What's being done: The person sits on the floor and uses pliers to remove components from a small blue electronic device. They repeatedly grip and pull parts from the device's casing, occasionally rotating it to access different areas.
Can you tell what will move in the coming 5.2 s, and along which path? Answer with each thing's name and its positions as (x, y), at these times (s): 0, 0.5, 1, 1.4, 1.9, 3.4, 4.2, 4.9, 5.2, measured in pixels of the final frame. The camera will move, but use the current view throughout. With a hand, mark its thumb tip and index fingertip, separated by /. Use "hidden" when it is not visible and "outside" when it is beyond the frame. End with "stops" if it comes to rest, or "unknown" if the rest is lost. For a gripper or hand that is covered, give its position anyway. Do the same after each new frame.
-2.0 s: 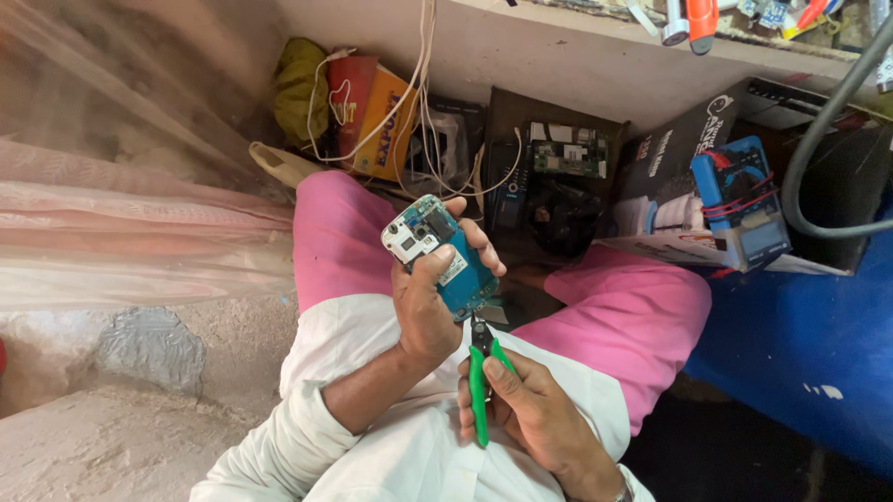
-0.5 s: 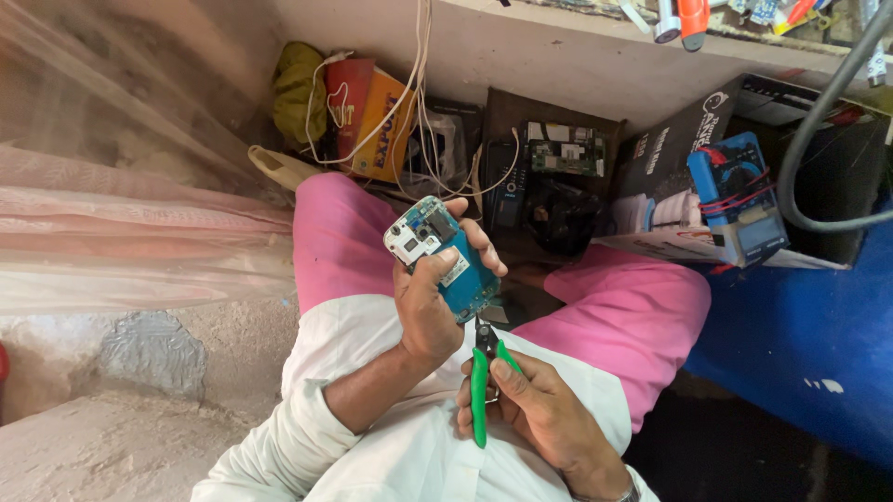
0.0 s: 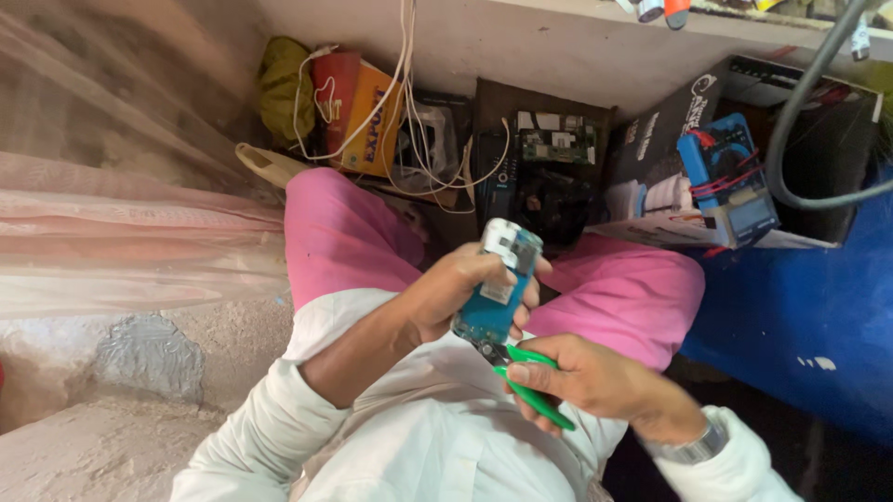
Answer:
opened phone with blue circuit board: (497, 286) (456, 260) (468, 261) (479, 263) (479, 268) (476, 276) (467, 281) stops
green-handled cutting pliers: (523, 375) (548, 343) (516, 337) (508, 333) (500, 335) (482, 340) (477, 338) (484, 334) (486, 334)
small white plastic phone cover piece: (501, 238) (434, 223) (455, 232) (473, 237) (472, 238) (470, 244) (461, 249) stops
left hand: (503, 277)/(541, 266) (465, 251)/(485, 215) (480, 258)/(490, 216) (490, 265)/(503, 225) (490, 269)/(505, 231) (484, 277)/(504, 247) (477, 276)/(491, 254) (481, 277)/(492, 257) (479, 272)/(485, 255)
right hand: (515, 372)/(517, 397) (519, 377)/(521, 345) (480, 321)/(498, 314) (482, 327)/(493, 314) (479, 329)/(490, 314) (473, 340)/(481, 317) (460, 340)/(475, 322) stops

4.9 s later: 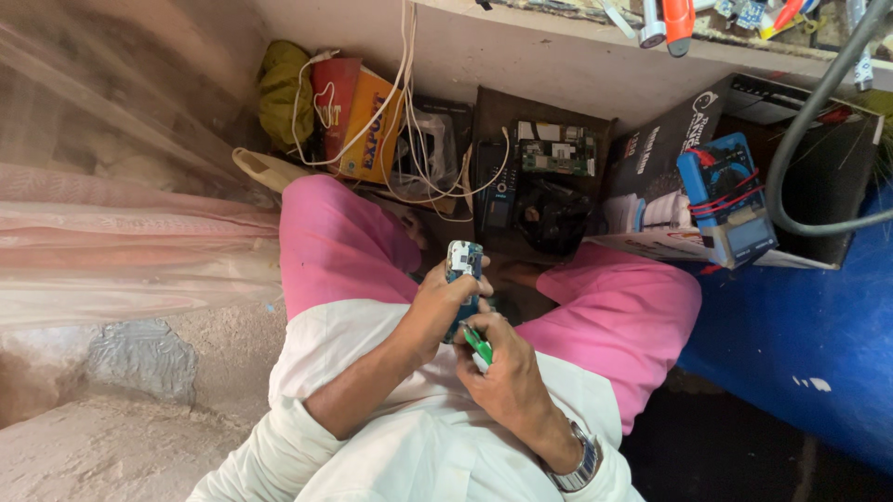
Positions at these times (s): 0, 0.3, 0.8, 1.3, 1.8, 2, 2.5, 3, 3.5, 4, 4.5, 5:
opened phone with blue circuit board: (462, 290) (457, 288) (460, 285) (468, 281) (460, 273) (438, 268) (435, 274) (465, 312) (465, 320) (468, 322) (466, 326) (467, 329)
green-handled cutting pliers: (477, 342) (480, 341) (483, 339) (488, 337) (534, 302) (556, 239) (554, 211) (537, 281) (551, 281) (529, 288) (518, 301) (499, 311)
small white plastic phone cover piece: (459, 258) (454, 255) (456, 250) (465, 249) (452, 237) (430, 229) (427, 238) (467, 274) (465, 280) (472, 287) stops
left hand: (475, 284)/(486, 263) (472, 278)/(479, 260) (476, 272)/(482, 251) (488, 275)/(489, 250) (474, 254)/(484, 243) (438, 230)/(467, 234) (406, 221)/(474, 239) (445, 257)/(500, 290) (442, 264)/(504, 289) (448, 270)/(500, 308) (453, 272)/(503, 312) (457, 274)/(501, 320)
right hand: (462, 349)/(473, 328) (459, 345)/(474, 328) (462, 340)/(475, 323) (467, 340)/(479, 322) (503, 309)/(519, 300) (537, 240)/(554, 232) (530, 216)/(552, 216) (488, 294)/(506, 259) (511, 290)/(521, 265) (492, 294)/(511, 251) (479, 318)/(494, 270) (482, 312)/(490, 275)

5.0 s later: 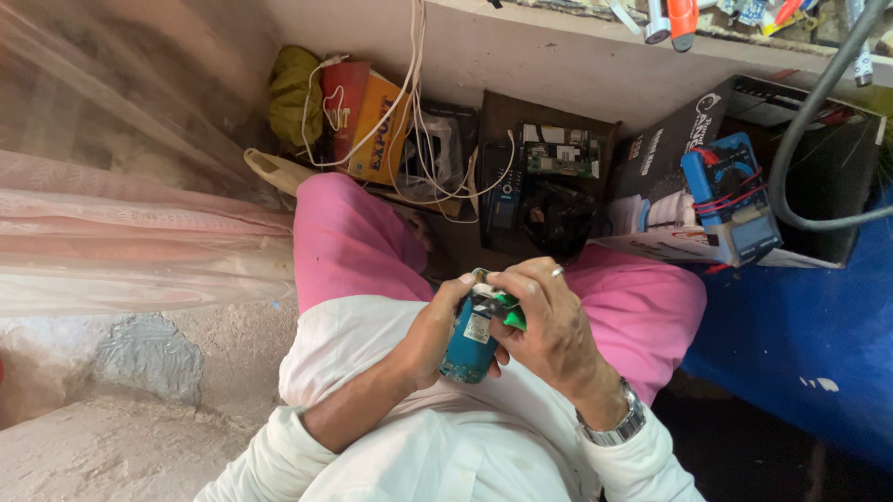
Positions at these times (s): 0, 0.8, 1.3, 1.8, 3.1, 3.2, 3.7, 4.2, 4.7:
opened phone with blue circuit board: (473, 329) (473, 331) (464, 336) (448, 324) (421, 260) (420, 257) (431, 263) (434, 266) (446, 271)
green-handled cutting pliers: (505, 310) (585, 285) (648, 233) outside (510, 334) (501, 348) (487, 358) (486, 356) (502, 361)
small white plastic phone cover piece: (483, 289) (529, 289) (582, 231) hidden hidden hidden hidden hidden hidden
left hand: (464, 274)/(506, 320) (458, 279)/(520, 300) (449, 285)/(507, 286) (423, 274)/(487, 280) (420, 247)/(453, 220) (418, 246)/(454, 219) (431, 251)/(471, 230) (437, 257)/(475, 235) (452, 267)/(488, 246)
right hand: (488, 311)/(497, 274) (550, 302)/(549, 282) (601, 244)/(606, 221) outside (507, 332)/(484, 321) (497, 347)/(472, 340) (487, 351)/(457, 360) (487, 352)/(457, 366) (492, 351)/(488, 386)

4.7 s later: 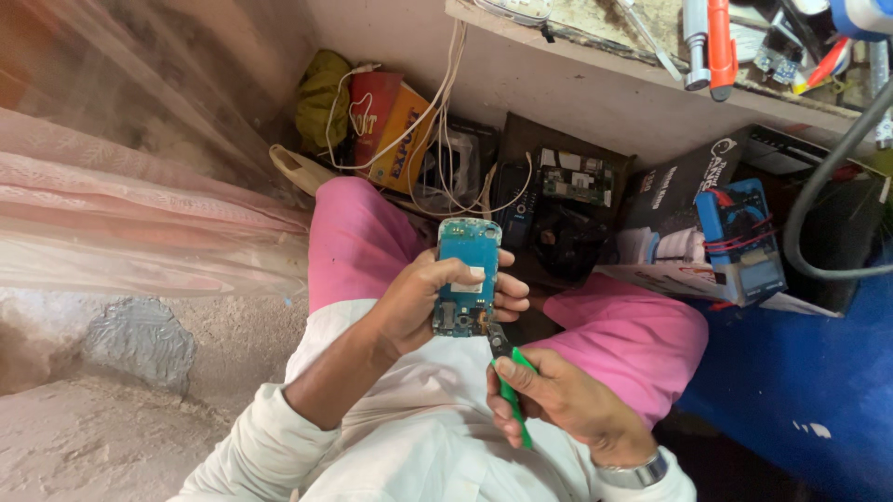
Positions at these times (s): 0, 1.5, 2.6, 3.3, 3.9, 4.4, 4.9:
opened phone with blue circuit board: (465, 278) (460, 276) (485, 320) (470, 285) (468, 287) (477, 294) (498, 335)
green-handled cutting pliers: (509, 371) (496, 374) (516, 407) (503, 388) (499, 385) (507, 398) (537, 430)
left hand: (474, 274)/(508, 257) (463, 263)/(493, 242) (502, 318)/(529, 321) (475, 275)/(503, 255) (475, 274)/(500, 254) (488, 285)/(516, 275) (512, 326)/(550, 311)
right hand: (501, 360)/(493, 395) (502, 364)/(465, 379) (497, 405)/(510, 442) (519, 380)/(477, 396) (510, 378)/(472, 392) (501, 388)/(489, 426) (529, 431)/(525, 460)

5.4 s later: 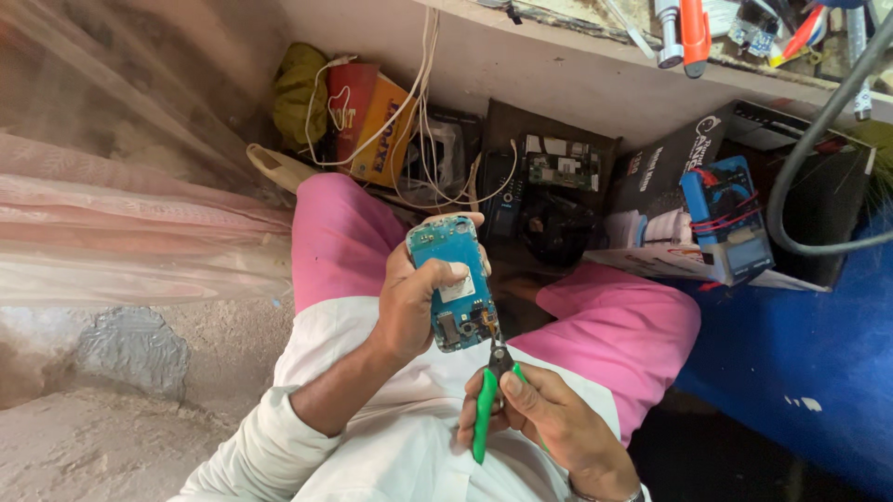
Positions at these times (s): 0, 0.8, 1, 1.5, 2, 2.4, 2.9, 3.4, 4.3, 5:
opened phone with blue circuit board: (452, 283) (479, 307) (501, 361) (456, 279) (455, 282) (476, 307) (490, 300) (458, 284) (500, 357) (460, 293)
green-handled cutting pliers: (498, 381) (517, 402) (541, 431) (507, 378) (504, 371) (514, 403) (544, 395) (504, 370) (538, 434) (509, 375)
left hand: (456, 273)/(475, 219) (487, 301)/(533, 278) (517, 359)/(568, 347) (456, 269)/(473, 209) (457, 274)/(470, 211) (483, 300)/(531, 266) (491, 292)/(526, 246) (460, 275)/(470, 216) (514, 353)/(565, 339) (461, 284)/(467, 223)
right hand: (511, 374)/(470, 393) (499, 397)/(504, 436) (518, 434)/(547, 458) (521, 374)/(483, 390) (513, 358)/(475, 381) (496, 395)/(500, 435) (543, 391)/(519, 412) (519, 358)/(480, 377) (521, 439)/(537, 459) (524, 367)/(486, 384)

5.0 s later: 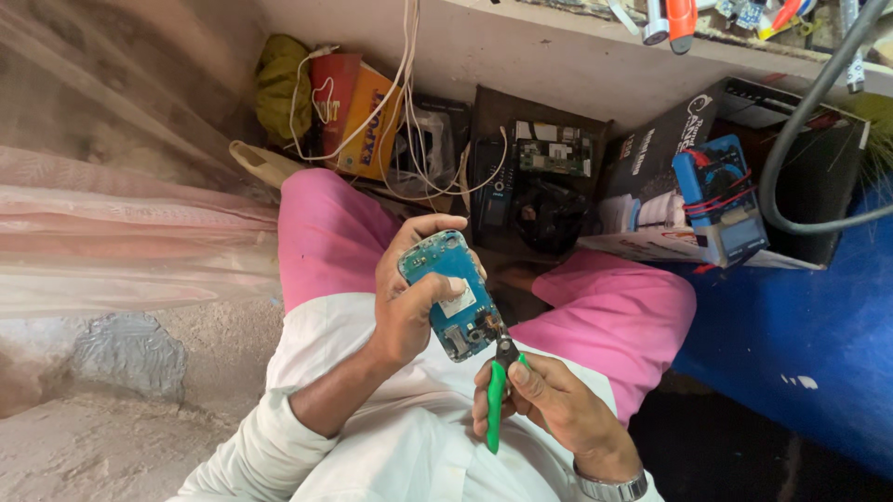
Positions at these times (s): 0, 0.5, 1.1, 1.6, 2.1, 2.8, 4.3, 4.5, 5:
opened phone with blue circuit board: (451, 294) (468, 311) (453, 270) (458, 271) (476, 319) (455, 284) (463, 287) (464, 290) (467, 293)
green-handled cutting pliers: (505, 374) (516, 402) (520, 362) (503, 355) (528, 399) (517, 374) (546, 334) (533, 333) (507, 332)
left hand: (452, 285)/(456, 223) (470, 301)/(511, 261) (452, 258)/(466, 206) (453, 259)/(463, 205) (483, 310)/(527, 291) (455, 275)/(465, 214) (468, 276)/(478, 227) (468, 279)/(478, 229) (470, 277)/(482, 233)
right hand: (519, 365)/(483, 384) (502, 396)/(507, 434) (530, 356)/(499, 373) (517, 339)/(484, 358) (504, 398)/(521, 421) (529, 367)/(493, 385) (509, 336)/(513, 328) (501, 323)/(507, 325) (491, 325)/(501, 319)

